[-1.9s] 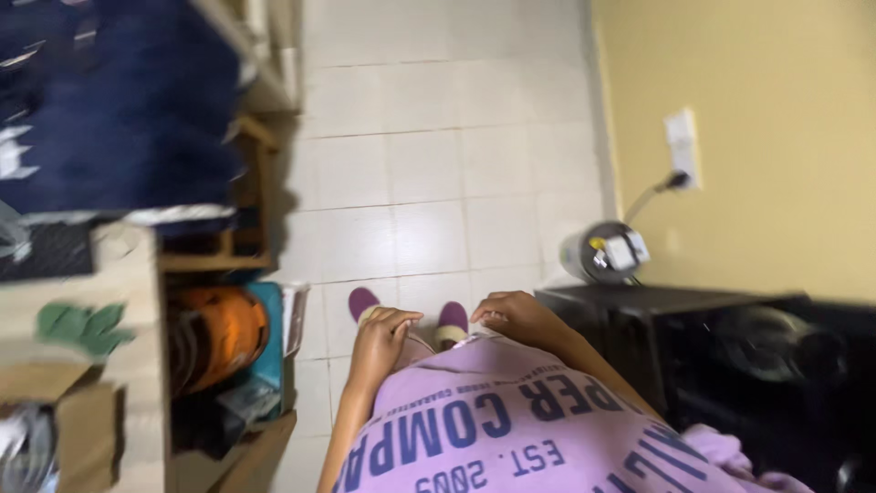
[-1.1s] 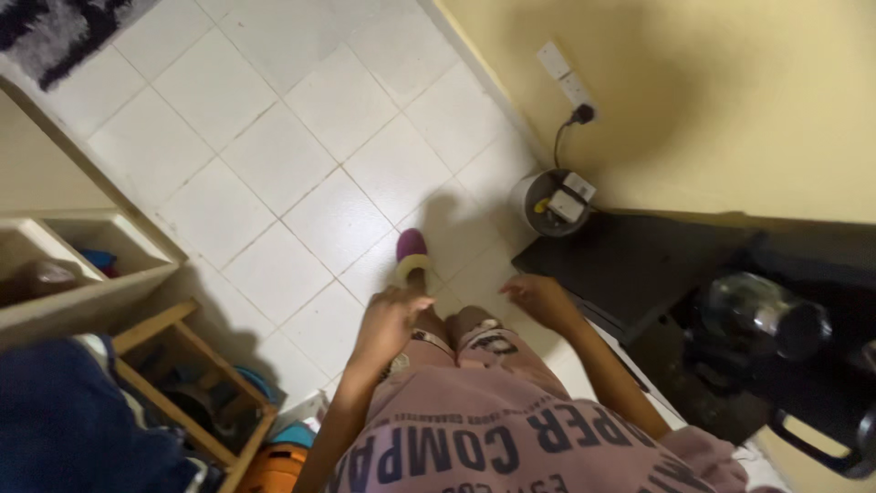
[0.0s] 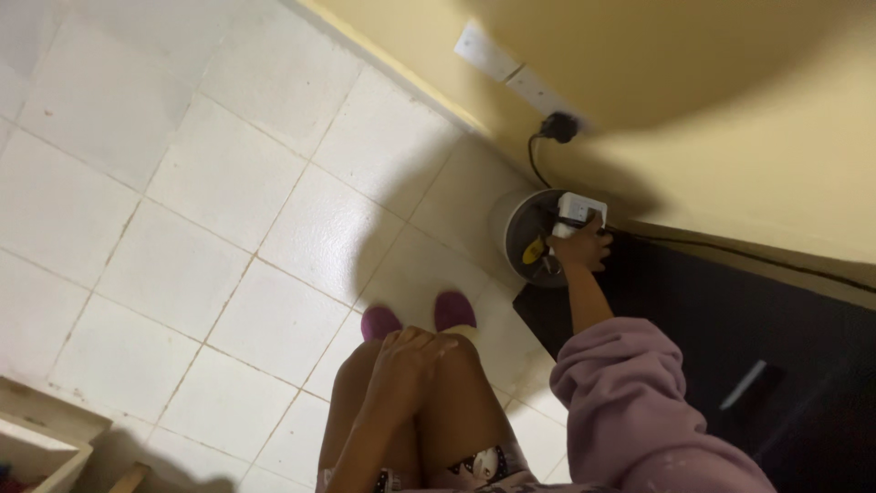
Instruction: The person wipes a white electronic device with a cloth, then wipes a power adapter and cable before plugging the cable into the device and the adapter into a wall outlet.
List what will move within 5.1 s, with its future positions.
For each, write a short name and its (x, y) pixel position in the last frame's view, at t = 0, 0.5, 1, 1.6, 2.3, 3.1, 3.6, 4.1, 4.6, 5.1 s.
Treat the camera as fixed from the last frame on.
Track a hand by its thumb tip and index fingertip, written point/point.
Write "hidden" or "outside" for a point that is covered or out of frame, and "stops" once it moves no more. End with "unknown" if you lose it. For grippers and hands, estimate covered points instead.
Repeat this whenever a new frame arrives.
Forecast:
white keypad device with screen: (579, 214) (535, 203) (390, 313) outside outside outside outside outside outside outside
black power cable with plug: (569, 223) (512, 212) (342, 347) outside outside outside outside outside outside outside
left hand: (435, 356)/(451, 342) (422, 390)/(434, 377) outside/(232, 469) outside outside outside outside outside outside outside
right hand: (547, 241)/(603, 211) (502, 243)/(560, 193) (401, 375)/(403, 202) outside outside outside outside outside outside outside

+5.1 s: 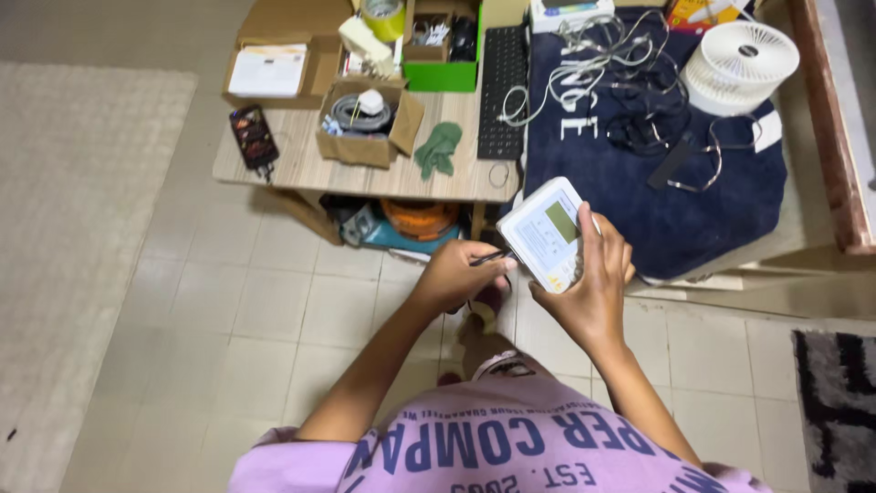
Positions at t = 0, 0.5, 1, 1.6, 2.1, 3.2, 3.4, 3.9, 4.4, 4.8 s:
white keypad device with screen: (546, 233) (584, 100) (601, 20) (592, 37) (716, 53) (611, 113) (596, 104) (489, 124) (353, 128) (343, 129)
black power cable with plug: (490, 257) (533, 125) (549, 47) (533, 56) (499, 27) (509, 101) (497, 107) (464, 100) stops
left hand: (508, 266)/(506, 272) (550, 129)/(543, 144) (567, 45)/(560, 50) (554, 49)/(544, 66) outside/(517, 5) (490, 120)/(474, 101) (484, 130)/(455, 104) (474, 127)/(485, 127) (334, 130)/(335, 125) (319, 138)/(325, 132)
right hand: (537, 287)/(588, 206) (572, 152)/(630, 67) (579, 84)/outside (566, 89)/(642, 7) (653, 101)/(771, 35) (574, 146)/(648, 105) (564, 149)/(635, 86) (496, 154)/(501, 70) (453, 165)/(461, 159) (450, 151)/(461, 157)

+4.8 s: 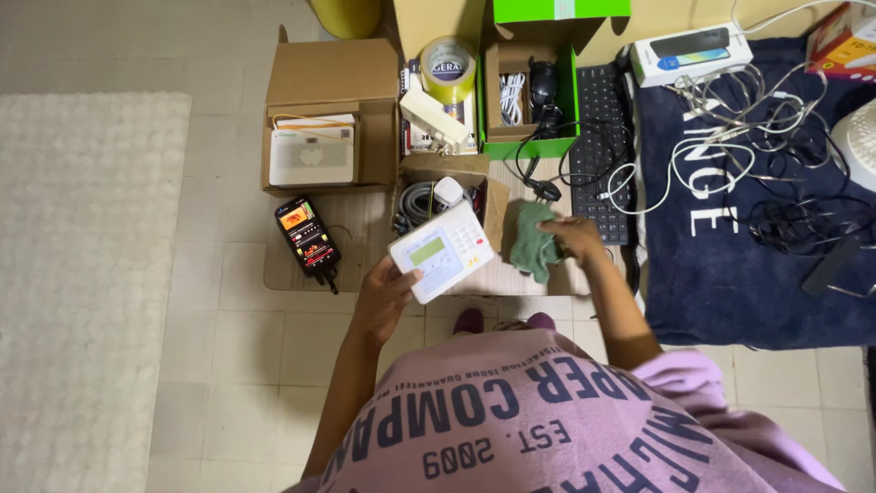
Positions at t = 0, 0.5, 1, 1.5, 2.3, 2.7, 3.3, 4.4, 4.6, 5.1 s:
white keypad device with screen: (442, 252) (508, 245) (639, 235) (639, 241) (683, 236) (643, 259) (647, 236) (625, 255) (625, 254) (632, 235)
green cloth: (532, 238) (547, 227) (638, 254) (670, 259) (673, 263) (704, 245) (652, 276) (702, 242) (701, 245) (631, 262)
left hand: (418, 273)/(417, 253) (512, 257)/(510, 230) (601, 277)/(595, 249) (620, 279)/(613, 237) (638, 278)/(656, 229) (618, 253)/(619, 239) (594, 223)/(606, 227) (592, 243)/(600, 239) (593, 244)/(602, 238) (587, 239)/(597, 231)
right hand: (541, 228)/(550, 228) (539, 263)/(553, 214) (638, 255)/(645, 233) (638, 275)/(640, 262) (649, 285)/(655, 264) (687, 260)/(690, 240) (637, 296)/(630, 280) (688, 262)/(687, 242) (684, 260)/(679, 245) (616, 277)/(618, 272)

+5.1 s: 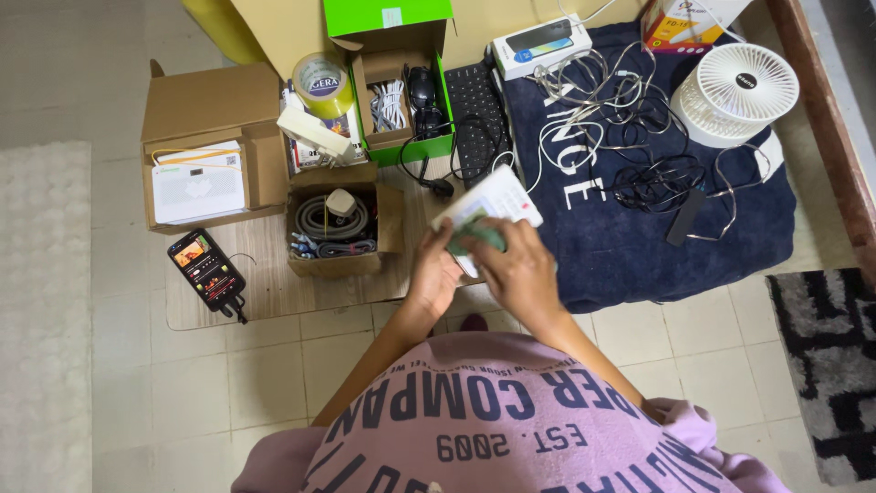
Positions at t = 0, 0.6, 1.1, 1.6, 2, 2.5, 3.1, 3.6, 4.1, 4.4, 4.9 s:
white keypad device with screen: (487, 214) (472, 202) (488, 213) (493, 245) (496, 209) (454, 230) (466, 241) (498, 250) (495, 243) (490, 248) (490, 248)
green cloth: (478, 238) (470, 252) (552, 217) (547, 226) (555, 224) (537, 219) (497, 217) (539, 205) (529, 213) (506, 230) (506, 230)
left hand: (444, 224)/(461, 216) (434, 225)/(459, 222) (450, 220)/(461, 212) (464, 233)/(463, 222) (434, 207)/(456, 198) (421, 217)/(453, 214) (451, 217)/(465, 216) (494, 232)/(477, 207) (479, 223)/(471, 198) (477, 226)/(466, 201) (474, 226)/(470, 206)
right hand: (473, 255)/(473, 249) (477, 262)/(466, 254) (536, 213)/(536, 190) (524, 218)/(526, 184) (520, 210)/(537, 192) (545, 209)/(572, 182) (488, 238)/(489, 217) (535, 220)/(538, 204) (517, 234)/(519, 200) (501, 246)/(496, 225) (499, 250)/(493, 228)

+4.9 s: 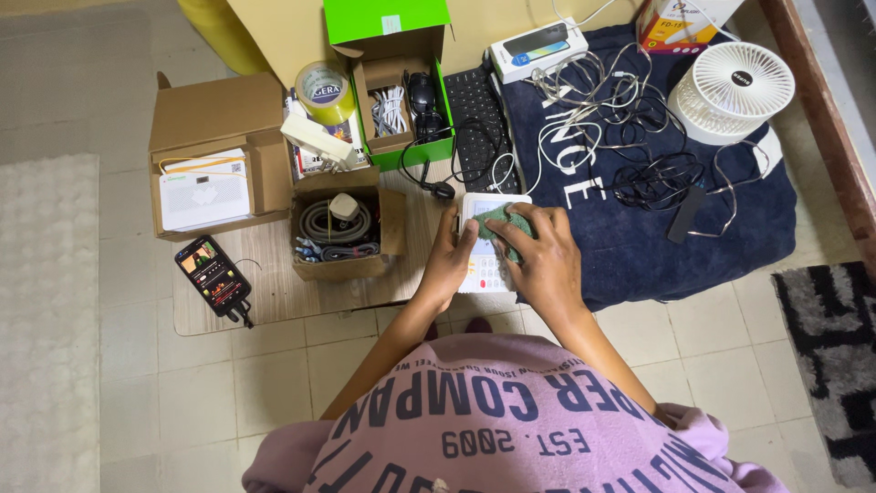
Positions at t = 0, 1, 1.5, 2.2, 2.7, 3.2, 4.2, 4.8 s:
white keypad device with screen: (489, 244) (495, 241) (510, 237) (587, 279) (583, 380) outside outside outside
green cloth: (504, 225) (526, 219) (528, 237) (614, 287) (587, 413) outside outside outside
left hand: (473, 221)/(468, 202) (466, 222)/(466, 203) (490, 222)/(492, 204) (568, 269)/(578, 247) (572, 358)/(596, 341) outside outside outside
right hand: (498, 244)/(491, 222) (518, 234)/(515, 215) (525, 246)/(522, 227) (600, 301)/(616, 276) (562, 419)/(596, 403) outside outside outside

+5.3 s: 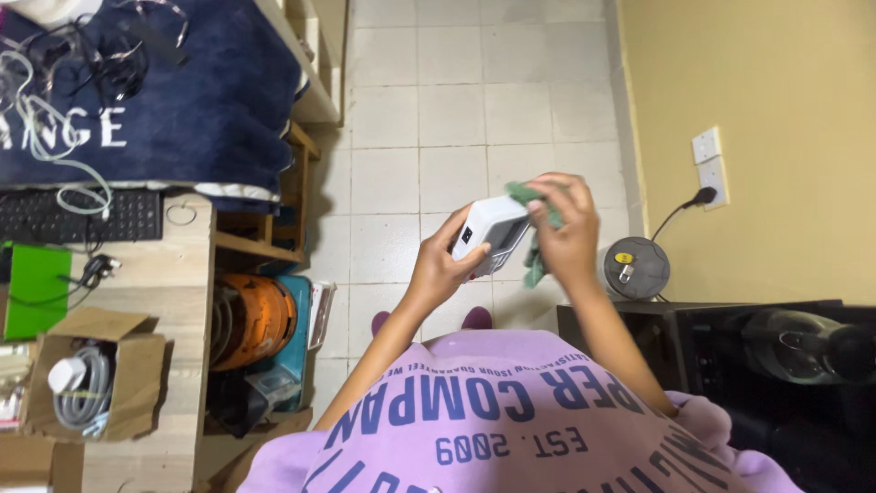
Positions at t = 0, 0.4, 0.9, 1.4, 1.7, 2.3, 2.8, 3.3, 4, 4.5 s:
white keypad device with screen: (491, 236) (450, 235) (445, 222) (401, 273) (370, 263) (260, 234) (220, 185) (202, 165) (212, 148) (212, 148)
green cloth: (535, 222) (510, 258) (496, 249) (411, 228) (329, 251) (276, 193) (217, 159) (234, 83) (228, 95) (237, 145)
left hand: (486, 251)/(476, 209) (432, 235)/(432, 207) (472, 301)/(461, 230) (391, 284)/(395, 260) (335, 272)/(349, 260) (240, 248)/(268, 241) (210, 207)/(212, 200) (209, 189)/(175, 190) (118, 284)/(86, 277) (79, 288)/(84, 287)
right hand: (520, 204)/(520, 189) (481, 256)/(493, 210) (472, 247)/(486, 212) (404, 259)/(412, 206) (341, 267)/(315, 241) (256, 214)/(257, 172) (244, 168)/(196, 166) (243, 105)/(209, 82) (239, 116)/(202, 102) (247, 166)/(211, 147)

